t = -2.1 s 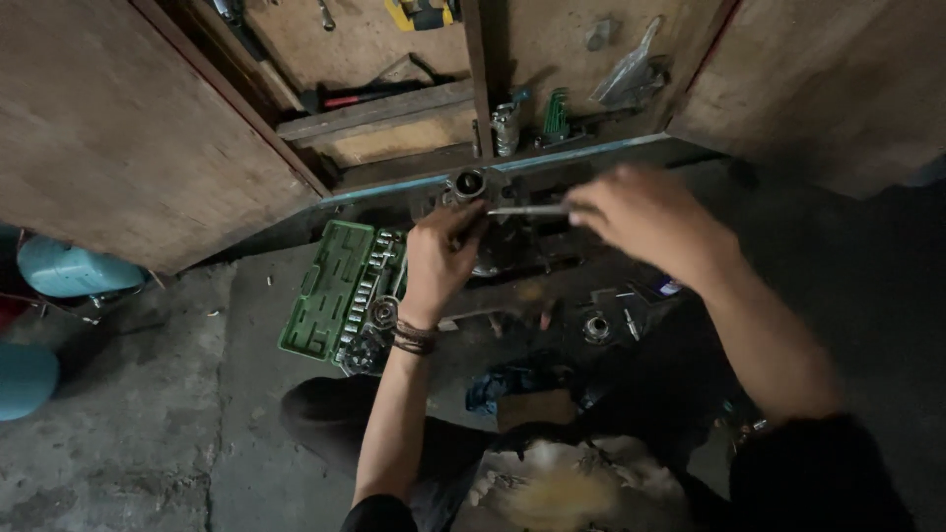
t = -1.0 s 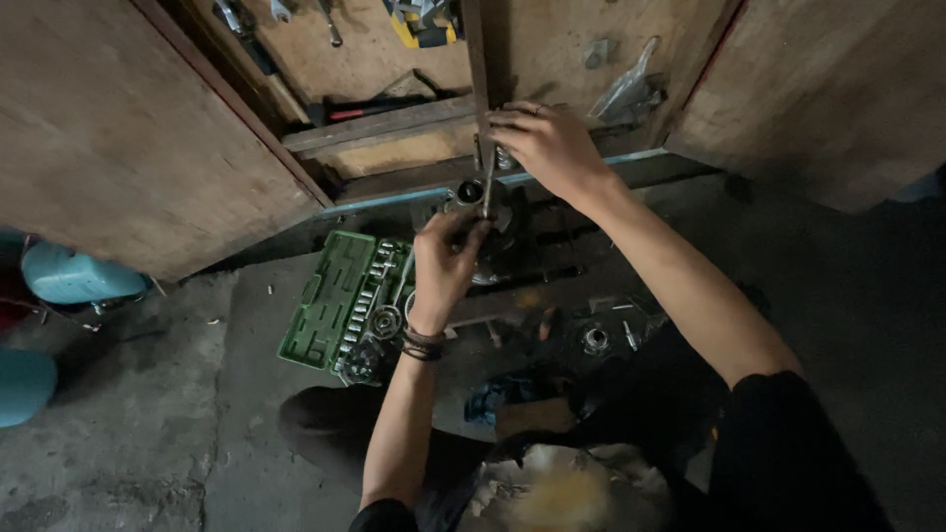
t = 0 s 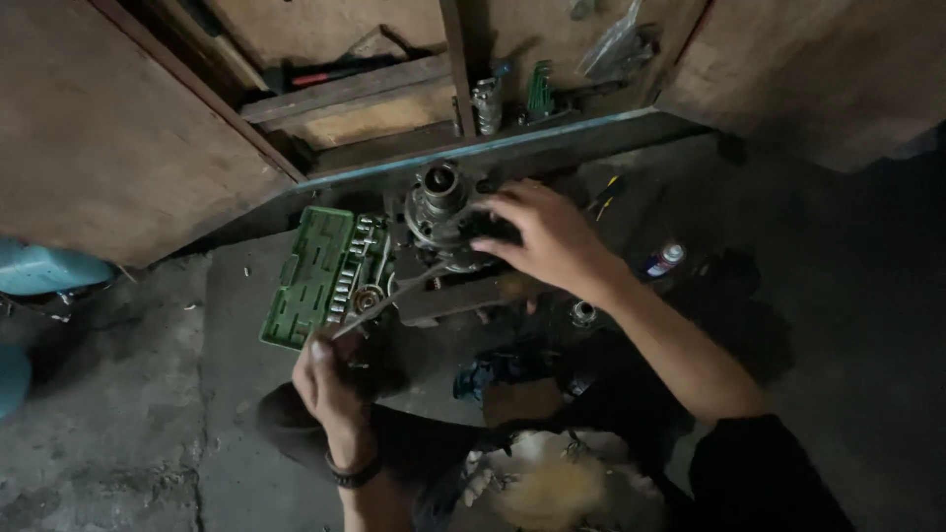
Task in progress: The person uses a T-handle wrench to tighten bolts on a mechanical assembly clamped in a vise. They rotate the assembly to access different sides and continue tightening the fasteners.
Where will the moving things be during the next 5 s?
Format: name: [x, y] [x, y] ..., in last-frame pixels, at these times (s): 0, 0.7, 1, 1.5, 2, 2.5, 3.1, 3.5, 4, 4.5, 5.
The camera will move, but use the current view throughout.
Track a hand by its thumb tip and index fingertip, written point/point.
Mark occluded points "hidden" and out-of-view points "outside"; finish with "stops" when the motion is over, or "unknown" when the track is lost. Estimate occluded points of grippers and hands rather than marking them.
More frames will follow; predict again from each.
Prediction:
L-shaped metal hex wrench: [381, 306] [428, 335] [436, 334] [449, 337] [453, 334] [456, 333] stops
long dark bolt: hidden [469, 184] [467, 162] [624, 209] [593, 220] [561, 212] [553, 203] [542, 189] stops
long dark bolt: hidden hidden [517, 237] [517, 237] [517, 237] [517, 237] [517, 237] [517, 237] [510, 229] [519, 217] [515, 209]
left hand: [318, 346]/[348, 329] [371, 369]/[396, 382] [384, 363]/[414, 359] [397, 364]/[425, 374] [403, 360]/[430, 373] [403, 358]/[426, 372] [409, 357]/[422, 382] stops
right hand: [480, 247]/[473, 206] [461, 166]/[459, 147] [482, 126]/[471, 112] [618, 208]/[634, 205] [595, 227]/[613, 232] [564, 254]/[577, 249] [561, 256]/[575, 241] [567, 250]/[583, 230] [514, 245]/[526, 226] [523, 237]/[541, 214] [518, 229]/[544, 215]

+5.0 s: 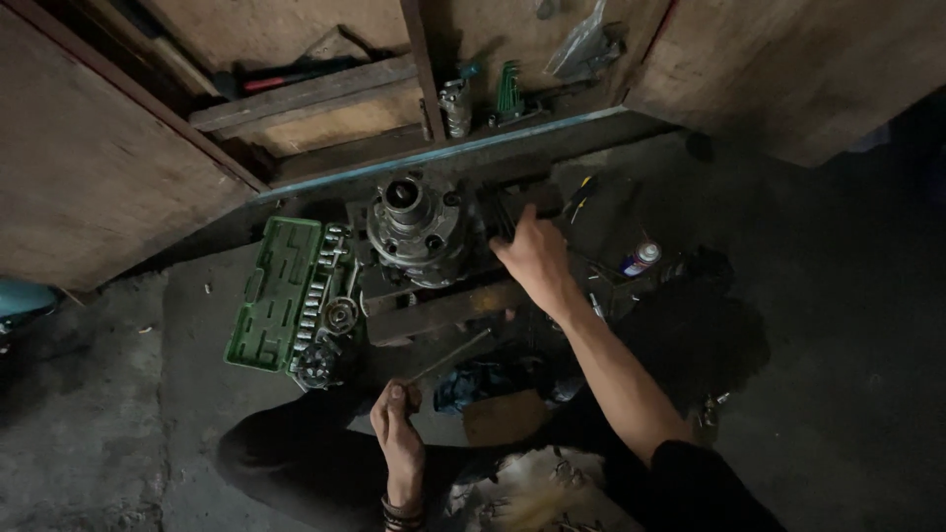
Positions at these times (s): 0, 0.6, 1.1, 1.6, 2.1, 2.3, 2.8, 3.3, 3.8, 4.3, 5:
L-shaped metal hex wrench: [445, 358] [444, 359] [442, 361] [441, 363] [442, 364] [442, 364] [475, 361] [505, 161] [499, 177] [497, 219] [491, 240]
long dark bolt: [503, 219] [517, 209] [523, 206] [532, 204] [536, 205] [534, 218] stops
long dark bolt: [495, 222] [513, 209] [520, 207] [529, 205] [531, 206] [529, 220] stops
left hand: [391, 385]/[409, 411] [393, 387]/[411, 412] [391, 389]/[409, 415] [391, 393]/[411, 416] [394, 395]/[415, 416] [392, 393]/[416, 412] [442, 363]/[449, 369] [358, 253]/[327, 228] [345, 223]/[348, 194] [368, 177]/[387, 158] [335, 198]/[322, 165]
right hand: [500, 241]/[526, 226] [510, 230]/[537, 234] [528, 227]/[551, 235] [544, 220]/[568, 222] [538, 225]/[571, 235] [550, 221]/[574, 217] [513, 364]/[504, 364] [496, 174]/[514, 165] [501, 196]/[500, 187] [500, 236]/[487, 234] [502, 252]/[497, 258]

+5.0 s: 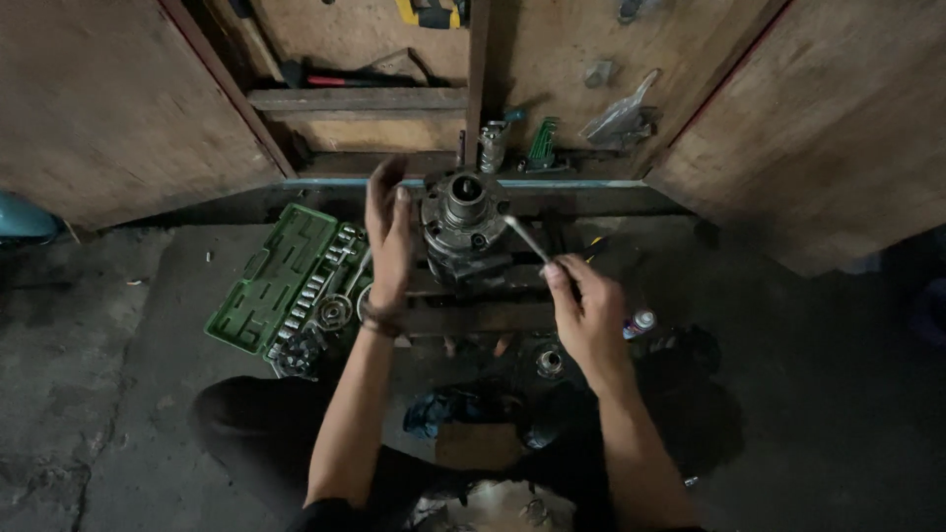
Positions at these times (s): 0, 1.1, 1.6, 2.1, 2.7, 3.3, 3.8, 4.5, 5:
L-shaped metal hex wrench: [541, 254] [494, 293] [492, 295] [490, 277] [494, 280] [514, 240] [502, 210] [500, 194] [518, 268]
round metal mechanical assembly: [467, 226] [478, 231] [484, 225] [471, 220] [469, 230] [460, 245] [465, 243] [465, 239] [467, 234]
left hand: [403, 187]/[398, 157] [463, 242]/[498, 232] [502, 235]/[495, 174] [489, 218]/[475, 178] [493, 217]/[485, 193] [488, 228]/[477, 203] [485, 230]/[476, 193] [486, 227]/[473, 186] [488, 213]/[476, 189]
right hand: [551, 266]/[541, 272] [496, 295]/[474, 297] [493, 298]/[478, 278] [482, 306]/[482, 279] [516, 331]/[511, 285] [530, 229]/[533, 227] [507, 163]/[479, 155] [516, 183]/[509, 178] [527, 290]/[525, 295]

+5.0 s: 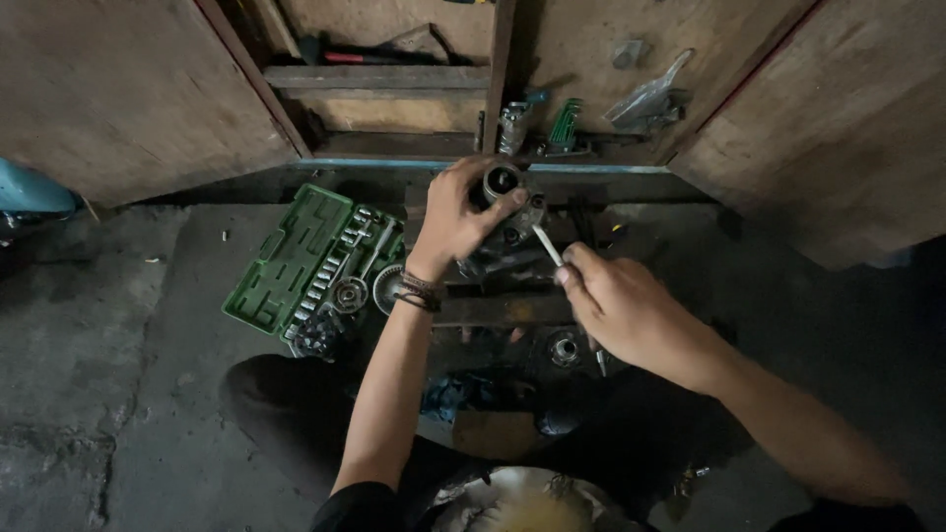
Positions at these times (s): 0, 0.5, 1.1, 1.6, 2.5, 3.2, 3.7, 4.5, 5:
L-shaped metal hex wrench: [556, 257] [542, 256] [547, 256] [535, 200] [564, 217] [548, 257] [554, 262] [529, 182] [531, 191]
left hand: [526, 199]/[512, 175] [528, 198]/[514, 175] [525, 200]/[511, 181] [501, 168]/[511, 180] [491, 167]/[495, 193] [486, 163]/[503, 182] [493, 168]/[506, 185] [487, 174]/[500, 162] [489, 178]/[501, 166]
right hand: [565, 280]/[561, 285] [546, 270]/[539, 276] [559, 279]/[552, 263] [541, 168]/[553, 166] [585, 236]/[580, 240] [562, 286]/[559, 271] [576, 291]/[578, 274] [525, 143]/[531, 139] [538, 151]/[539, 148]

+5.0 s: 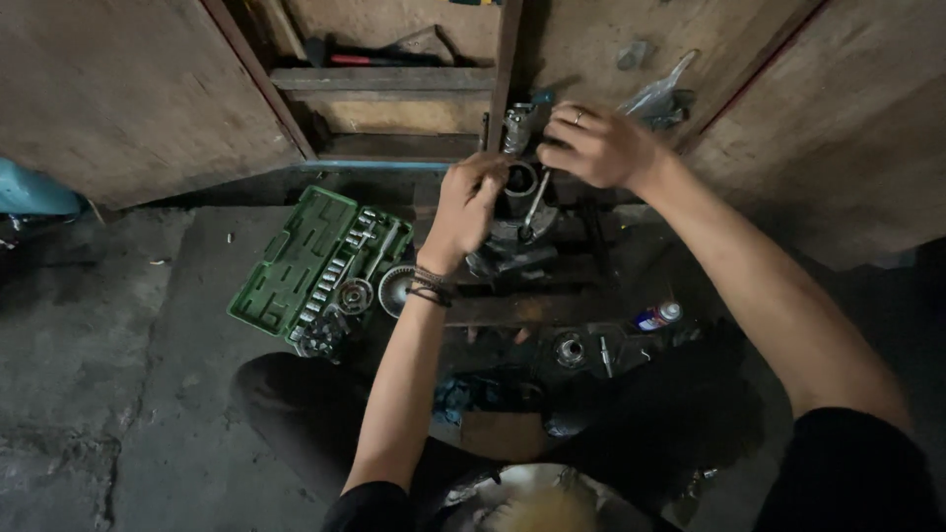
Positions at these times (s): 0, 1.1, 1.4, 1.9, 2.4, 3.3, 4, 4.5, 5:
L-shaped metal hex wrench: [541, 188] [546, 187] [588, 149] [602, 218] [573, 255] [572, 260] [540, 182] [539, 183] [577, 84]
left hand: [500, 174]/[512, 163] [502, 165]/[507, 189] [504, 173]/[517, 160] [507, 180]/[519, 166] [506, 167]/[520, 184] [541, 201]/[526, 178] [528, 200]/[517, 170] [519, 181]/[516, 171] [521, 172]/[525, 175]
right hand: [548, 149]/[549, 146] [551, 172]/[552, 149] [628, 69]/[617, 102] [622, 241]/[637, 265] [585, 277]/[597, 286] [587, 285]/[610, 296] [544, 150]/[548, 147] [542, 139]/[552, 146] [602, 81]/[605, 80]

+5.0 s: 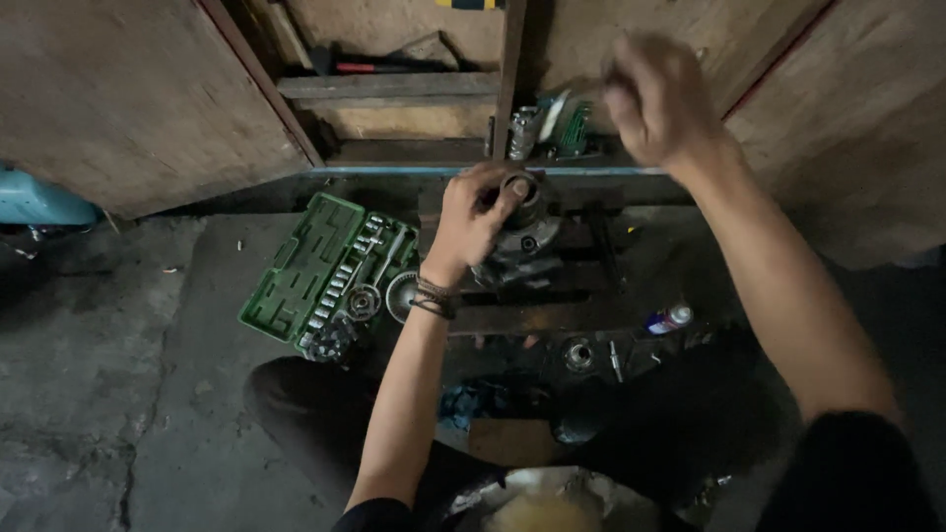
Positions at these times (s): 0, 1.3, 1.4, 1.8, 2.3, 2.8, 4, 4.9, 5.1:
L-shaped metal hex wrench: [579, 89] [579, 264] [587, 234] [545, 189] [551, 171] [602, 223] [593, 261] [544, 182] [557, 159]
left hand: [524, 182]/[527, 184] [519, 182]/[522, 178] [518, 182]/[518, 184] [510, 178]/[516, 176] [509, 179]/[516, 173] [514, 177]/[521, 189] [515, 171]/[522, 185] [491, 175]/[513, 162] [493, 174]/[513, 163]
right hand: [605, 85]/[608, 85] [611, 289]/[609, 283] [632, 253]/[618, 248] [547, 143]/[536, 134] [563, 122]/[558, 132] [635, 247]/[638, 248] [619, 294]/[624, 282] [543, 131]/[541, 129] [558, 99]/[559, 106]

